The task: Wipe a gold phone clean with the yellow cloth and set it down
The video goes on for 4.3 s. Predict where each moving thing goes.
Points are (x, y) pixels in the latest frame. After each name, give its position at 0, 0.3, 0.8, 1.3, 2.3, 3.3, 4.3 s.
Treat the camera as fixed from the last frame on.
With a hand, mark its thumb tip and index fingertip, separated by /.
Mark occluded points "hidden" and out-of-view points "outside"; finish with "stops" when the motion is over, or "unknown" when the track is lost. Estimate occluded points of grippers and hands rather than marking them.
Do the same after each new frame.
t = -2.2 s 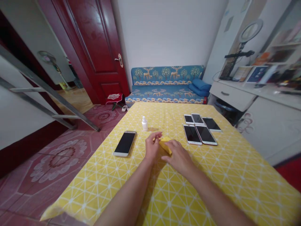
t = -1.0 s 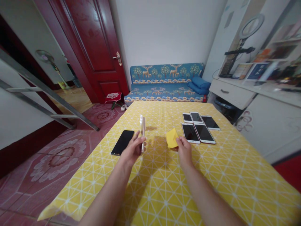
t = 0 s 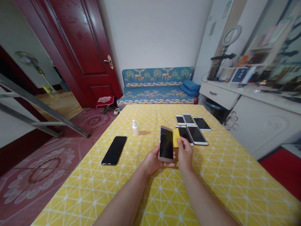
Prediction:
gold phone: (166, 144) (171, 149) (169, 154) (169, 156) (161, 144) (160, 143) (168, 153)
yellow cloth: (176, 137) (175, 133) (164, 134) (169, 133) (154, 146) (161, 138) (173, 133)
left hand: (160, 143)/(174, 150) (168, 151)/(174, 145) (167, 149)/(170, 142) (166, 154)/(174, 147) (151, 142)/(157, 137) (156, 144)/(158, 145) (163, 150)/(164, 152)
right hand: (180, 139)/(178, 138) (179, 139)/(176, 134) (170, 144)/(165, 138) (175, 143)/(169, 137) (159, 155)/(151, 151) (169, 149)/(163, 142) (178, 141)/(176, 137)

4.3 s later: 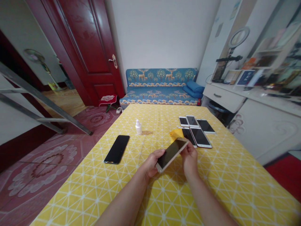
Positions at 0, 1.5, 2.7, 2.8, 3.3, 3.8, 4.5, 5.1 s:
gold phone: (172, 154) hidden (159, 148) (156, 146) (149, 145) (148, 145) (153, 143) (193, 128)
yellow cloth: (177, 134) (148, 157) (172, 141) (169, 146) (168, 145) (163, 150) (172, 149) (173, 154)
right hand: (181, 142)/(180, 138) (159, 164)/(147, 161) (176, 147)/(172, 139) (174, 148)/(170, 142) (175, 147)/(172, 142) (166, 151)/(164, 147) (161, 155)/(159, 146) (196, 141)/(197, 136)

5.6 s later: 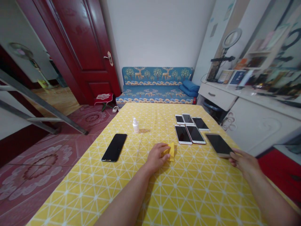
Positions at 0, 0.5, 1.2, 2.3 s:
gold phone: (219, 145) (211, 138) stops
left hand: (170, 155)/(171, 148) (170, 154)/(171, 148) (166, 149)/(168, 145) (125, 142)/(113, 138)
right hand: (227, 153)/(229, 149) (218, 146)/(220, 141) (188, 139)/(187, 136) (169, 149)/(170, 142)

